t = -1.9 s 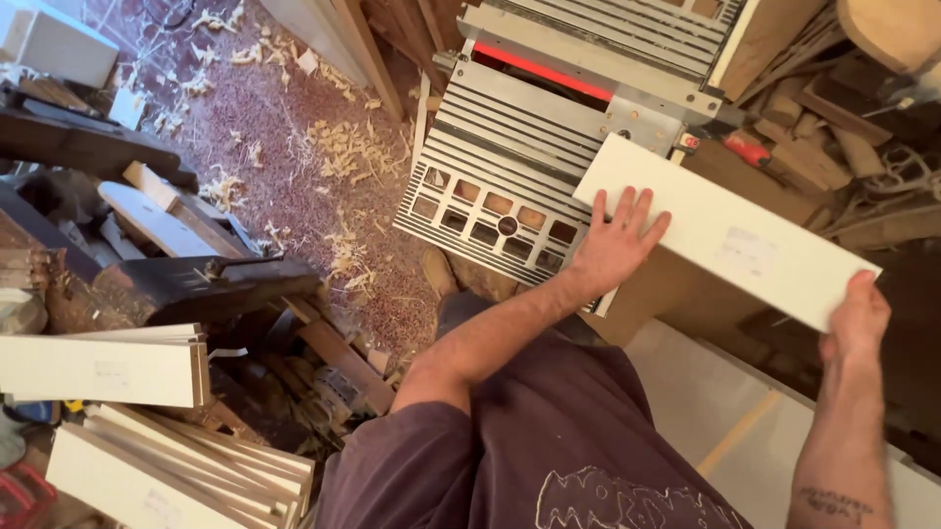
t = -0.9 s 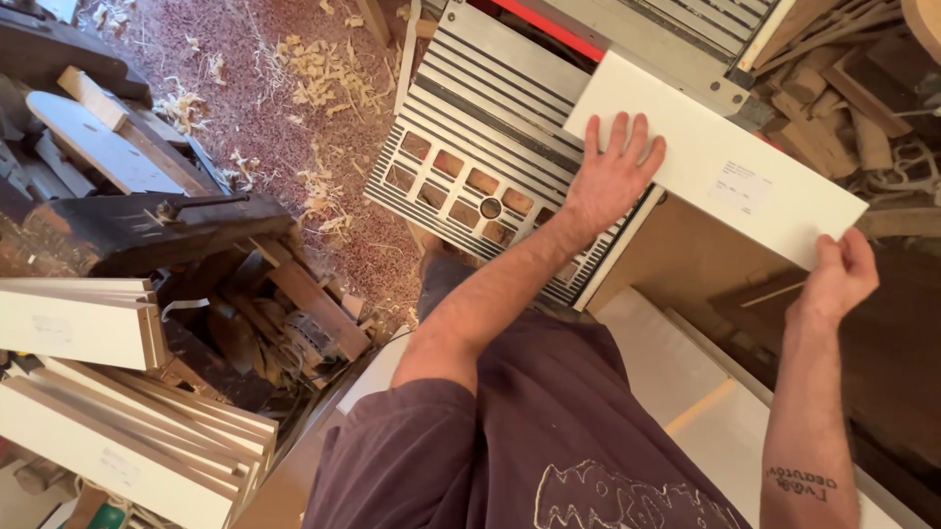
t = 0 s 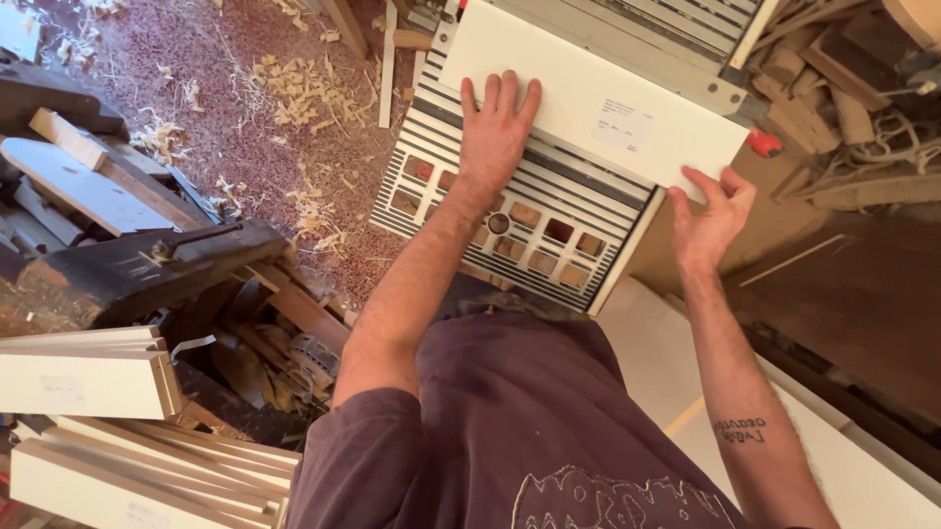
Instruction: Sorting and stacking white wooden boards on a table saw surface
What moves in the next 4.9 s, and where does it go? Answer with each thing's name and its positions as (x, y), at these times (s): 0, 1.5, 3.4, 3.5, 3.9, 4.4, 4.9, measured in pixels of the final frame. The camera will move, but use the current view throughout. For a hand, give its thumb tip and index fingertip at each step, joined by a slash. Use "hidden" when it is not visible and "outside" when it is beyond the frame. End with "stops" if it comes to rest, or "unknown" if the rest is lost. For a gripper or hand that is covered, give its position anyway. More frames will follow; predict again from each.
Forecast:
white board with label: (593, 100) outside (95, 369) (65, 379) (72, 384) stops
white board with label: hidden hidden outside outside outside (433, 285) (737, 223)
left hand: (504, 131)/(532, 81) (274, 40)/(268, 38) (68, 442)/(64, 442) (30, 456)/(23, 456) outside (295, 258)/(304, 241) (630, 216)/(610, 222)
right hand: (675, 187)/(685, 170) (312, 70)/(308, 38) outside outside outside (567, 291)/(566, 307) (854, 271)/(819, 281)

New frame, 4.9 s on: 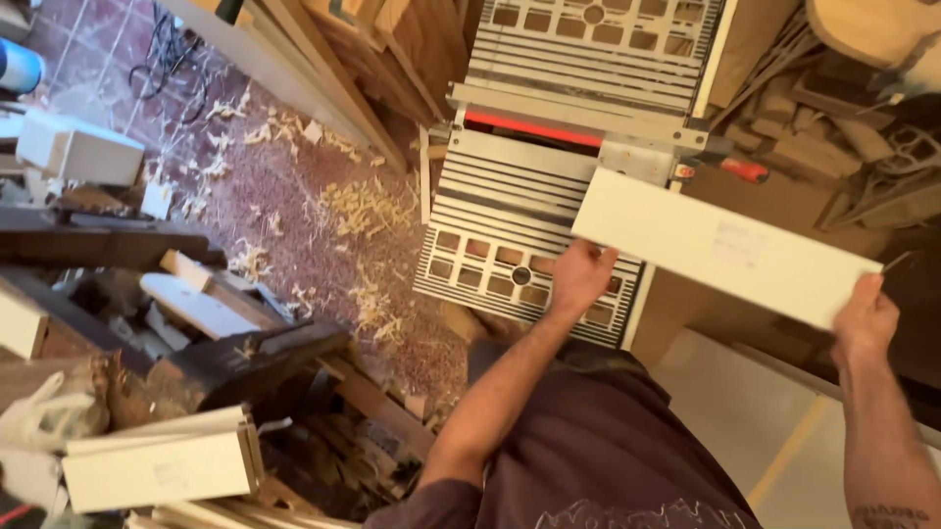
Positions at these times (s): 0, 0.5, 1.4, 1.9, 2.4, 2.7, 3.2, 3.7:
white board with label: (725, 247) (742, 212) (682, 186) (593, 168) (489, 145) (441, 136) (370, 118) (212, 159)
left hand: (612, 251)/(599, 260) (652, 230)/(664, 195) (595, 220)/(609, 174) (530, 185)/(537, 161) (431, 176)/(414, 143) (428, 172)/(412, 173) (390, 145)/(388, 152) (262, 180)/(261, 178)
right hand: (870, 277)/(843, 294) (882, 237)/(878, 255) (759, 247)/(783, 222) (679, 230)/(698, 207) (578, 206)/(592, 181) (522, 192)/(532, 168) (466, 182)/(472, 158) (303, 191)/(307, 172)

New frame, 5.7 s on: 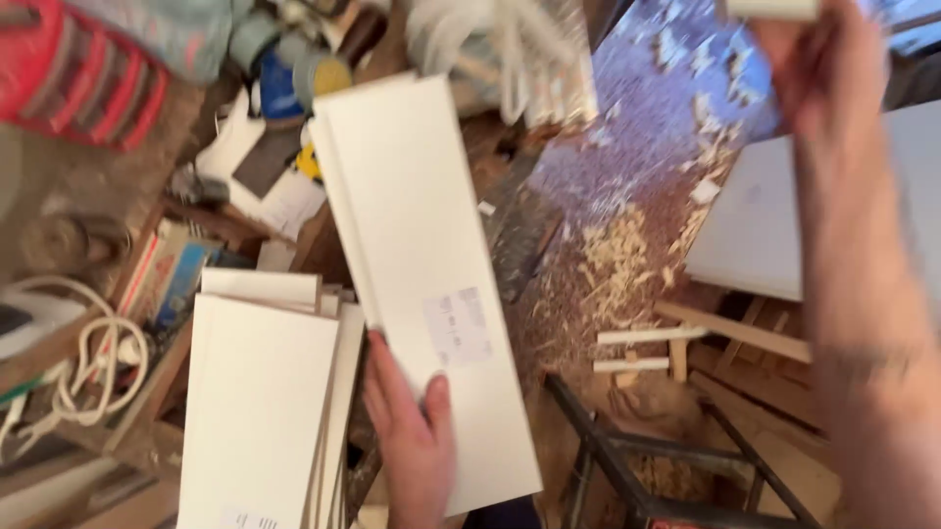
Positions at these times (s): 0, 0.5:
white board with label: (426, 294) outside
white board with label: (772, 9) outside
left hand: (437, 376)/(371, 333) outside
right hand: (859, 6)/outside outside

